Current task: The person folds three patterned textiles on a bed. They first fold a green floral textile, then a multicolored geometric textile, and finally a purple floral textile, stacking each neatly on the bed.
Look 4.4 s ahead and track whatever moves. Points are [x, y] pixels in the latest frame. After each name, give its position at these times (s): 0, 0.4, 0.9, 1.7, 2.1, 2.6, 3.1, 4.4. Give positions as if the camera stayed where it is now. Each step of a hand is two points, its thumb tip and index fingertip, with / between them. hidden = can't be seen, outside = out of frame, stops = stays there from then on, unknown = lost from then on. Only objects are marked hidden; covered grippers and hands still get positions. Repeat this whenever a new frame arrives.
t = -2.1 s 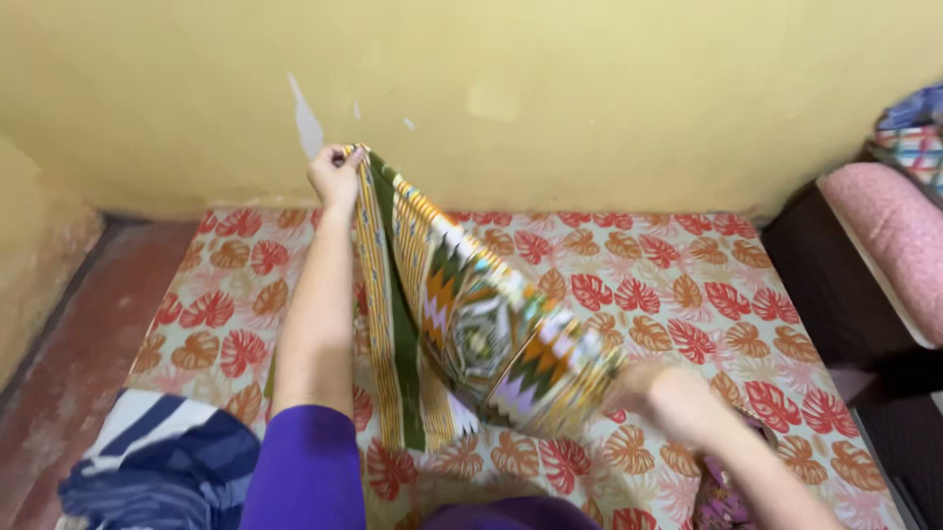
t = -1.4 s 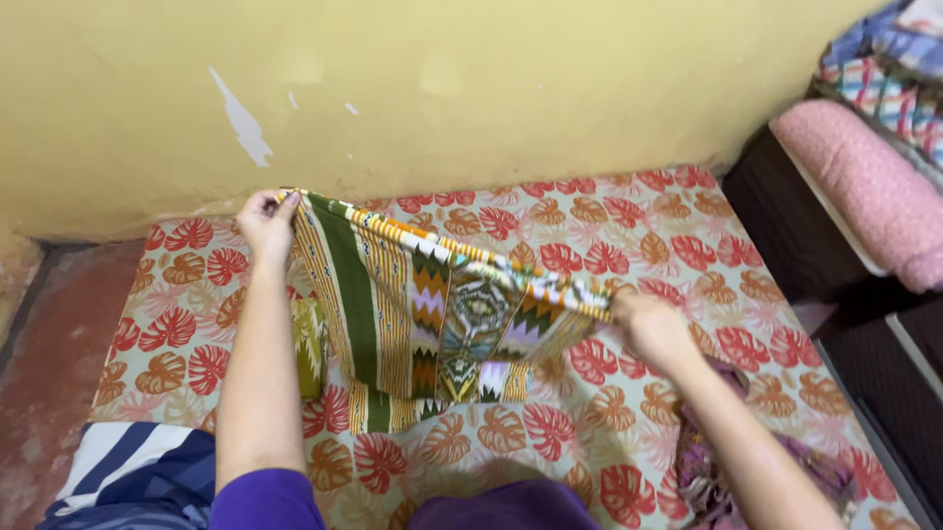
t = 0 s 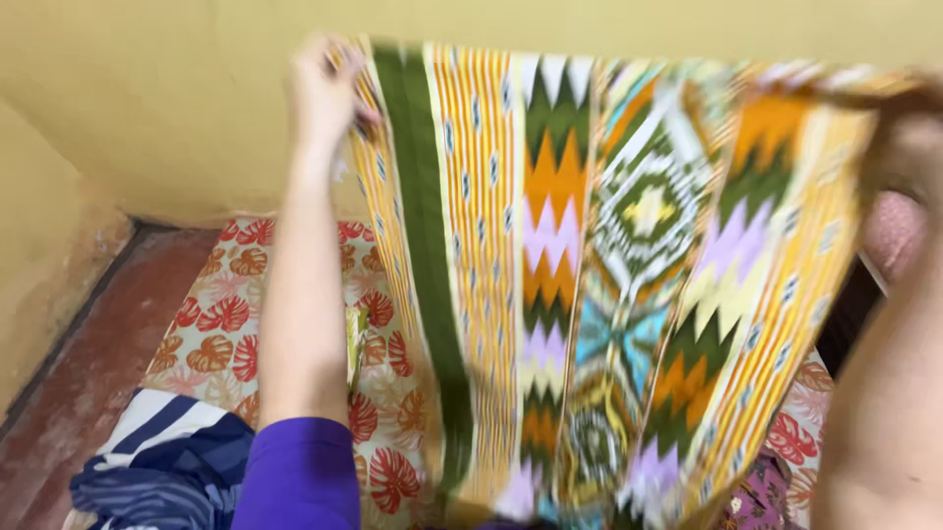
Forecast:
multicolored geometric textile: [589, 280] [533, 249] [524, 248] [528, 386] [520, 343] [535, 366] [527, 401] [521, 445]
left hand: [355, 74]/[356, 77] [395, 87]/[393, 88] [380, 269]/[380, 266] [415, 389]/[417, 384] [456, 259]/[438, 248] [438, 387]/[423, 386] [412, 448]/[408, 446] [435, 345]/[430, 345]

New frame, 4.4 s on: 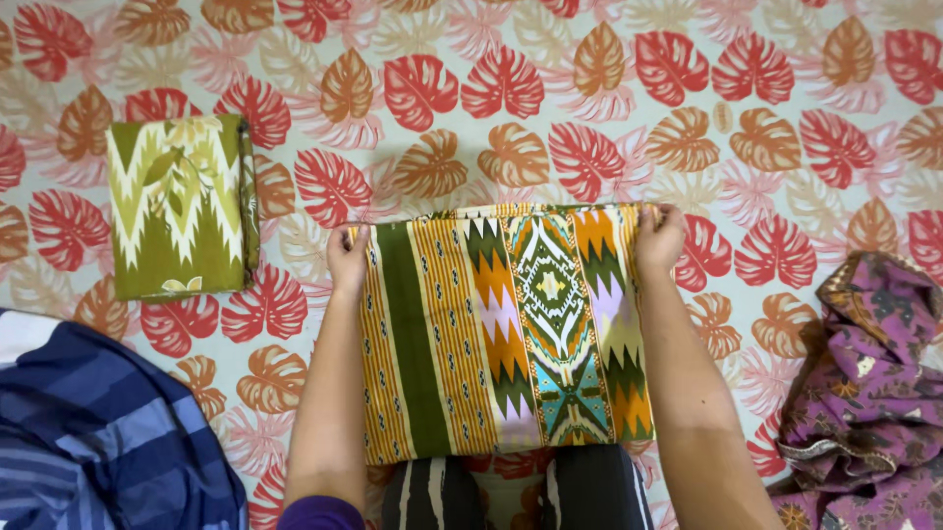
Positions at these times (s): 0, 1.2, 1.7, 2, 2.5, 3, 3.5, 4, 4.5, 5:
multicolored geometric textile: [504, 333] [513, 315] [519, 324] [517, 331] [517, 331] [517, 348] [522, 393] [514, 384] [517, 384] [525, 382]
left hand: [362, 232]/[355, 232] [418, 243]/[392, 228] [541, 364]/[538, 341] [369, 394]/[335, 376] [521, 497]/[511, 433] [392, 491]/[383, 467] [326, 447]/[327, 438] [385, 353]/[374, 348] [353, 388]/[323, 372] [386, 486]/[381, 480]
right hand: [644, 208]/[656, 208] [577, 255]/[589, 222] [558, 361]/[562, 332] [662, 378]/[669, 348] [597, 473]/[594, 444] [659, 452]/[649, 429] [738, 379]/[727, 356] [643, 322]/[637, 300] [621, 356]/[648, 328] [672, 368]/[691, 373]

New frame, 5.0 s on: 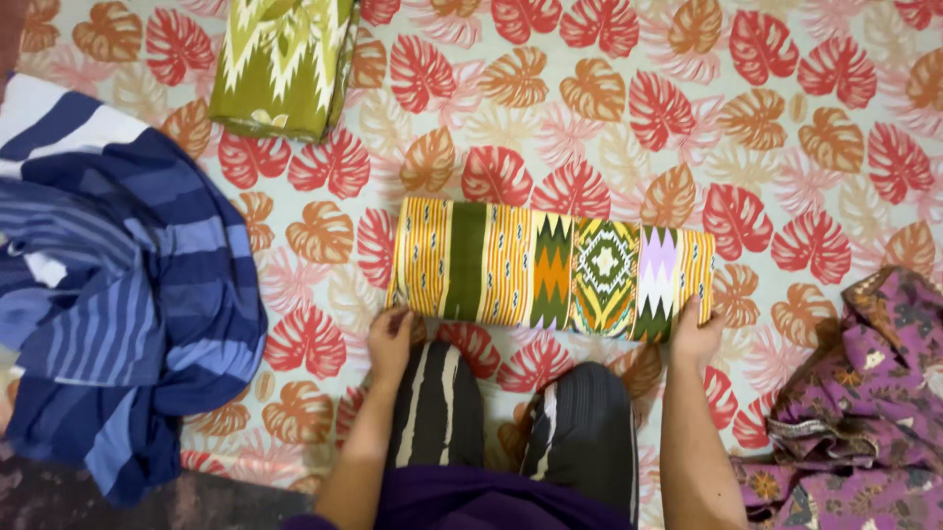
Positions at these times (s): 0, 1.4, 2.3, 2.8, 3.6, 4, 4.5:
left hand: [407, 311]/[403, 306] [405, 299]/[404, 297] [411, 300]/[406, 295] [416, 296]/[410, 294] [417, 300]/[411, 298] [409, 294]/[406, 293] [402, 291]/[401, 292]
right hand: [692, 296]/[705, 310] [492, 304]/[482, 274] [495, 314]/[493, 280] [496, 312]/[495, 281] [487, 304]/[472, 272] [487, 301]/[472, 271] [507, 311]/[494, 280]

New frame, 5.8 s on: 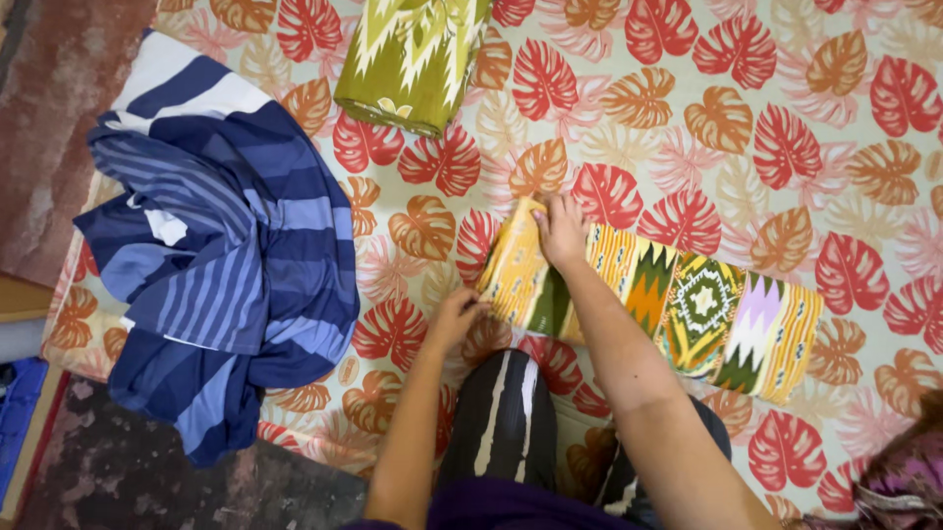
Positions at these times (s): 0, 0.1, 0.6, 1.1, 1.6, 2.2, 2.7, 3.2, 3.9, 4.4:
multicolored geometric textile: [651, 294] [650, 304] [648, 317] [646, 351] [656, 307] [664, 317] [658, 320] [644, 313] [634, 307] [670, 321]
left hand: [486, 309]/[481, 307] [484, 314]/[478, 313] [516, 349]/[514, 322] [515, 311]/[515, 285] [529, 237]/[524, 230] [523, 219]/[513, 215] [544, 250]/[521, 230] [511, 314]/[512, 289] [597, 307]/[593, 291] [718, 326]/[702, 296]
right hand: [533, 218]/[542, 206] [539, 240]/[555, 212] [692, 405]/[706, 354] [841, 421]/[840, 398] [749, 319]/[765, 298] [730, 345]/[759, 323] [784, 328]/[808, 327] [829, 363]/[838, 371] [801, 355]/[817, 362] [821, 345]/[809, 329]

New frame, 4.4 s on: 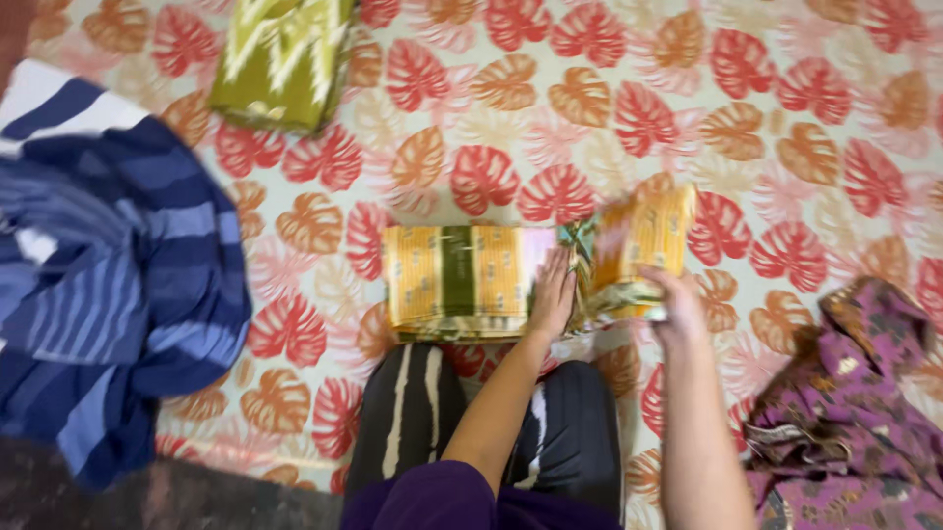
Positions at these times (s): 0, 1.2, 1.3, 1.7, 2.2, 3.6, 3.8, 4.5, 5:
multicolored geometric textile: [542, 277] [443, 264] [443, 266] [457, 278] [422, 237] [413, 106] stops
purple floral textile: [855, 427] [855, 427] [855, 427] [855, 427] [855, 427] [855, 427] [855, 427] [914, 523] [738, 465]
left hand: [573, 272]/[562, 248] [414, 252]/[402, 226] [411, 252]/[400, 224] [407, 271]/[390, 266] [387, 212]/[383, 177] [406, 197]/[407, 196] [464, 272]/[468, 277] [610, 408]/[614, 413] [616, 430]/[627, 397]
right hand: [646, 272]/[641, 260] [458, 244]/[459, 214] [462, 244]/[463, 215] [506, 263]/[526, 258] [493, 261]/[488, 264] [480, 219]/[487, 218] [556, 292]/[560, 291] [817, 495]/[877, 505] [639, 448]/[637, 433]

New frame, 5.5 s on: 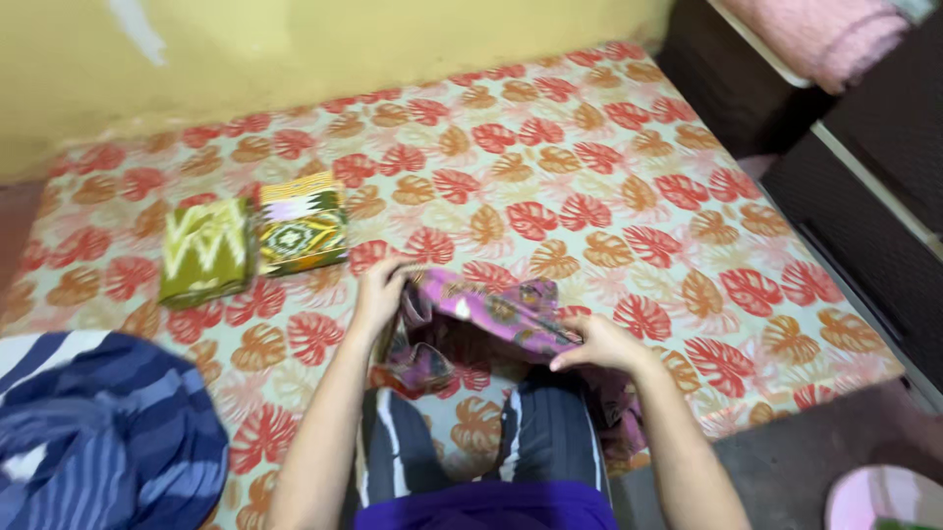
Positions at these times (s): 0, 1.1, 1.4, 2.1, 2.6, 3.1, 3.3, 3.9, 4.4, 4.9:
purple floral textile: [494, 324] [518, 334] [502, 347] [484, 358] [472, 354] [490, 120] outside [493, 108] [525, 194] [550, 233]
left hand: [403, 272]/[408, 261] [406, 318]/[401, 303] [423, 374]/[414, 355] [257, 349]/[245, 350] [476, 342]/[470, 331] outside outside [320, 163]/[321, 168] [342, 278]/[339, 284] [499, 243]/[494, 242]
right hand: [565, 358]/[567, 334] [610, 311]/[615, 309] [630, 396]/[628, 382] [689, 383]/[691, 369] [597, 329]/[609, 315] outside outside [701, 139]/[704, 142] [713, 264]/[723, 274] [699, 252]/[718, 250]

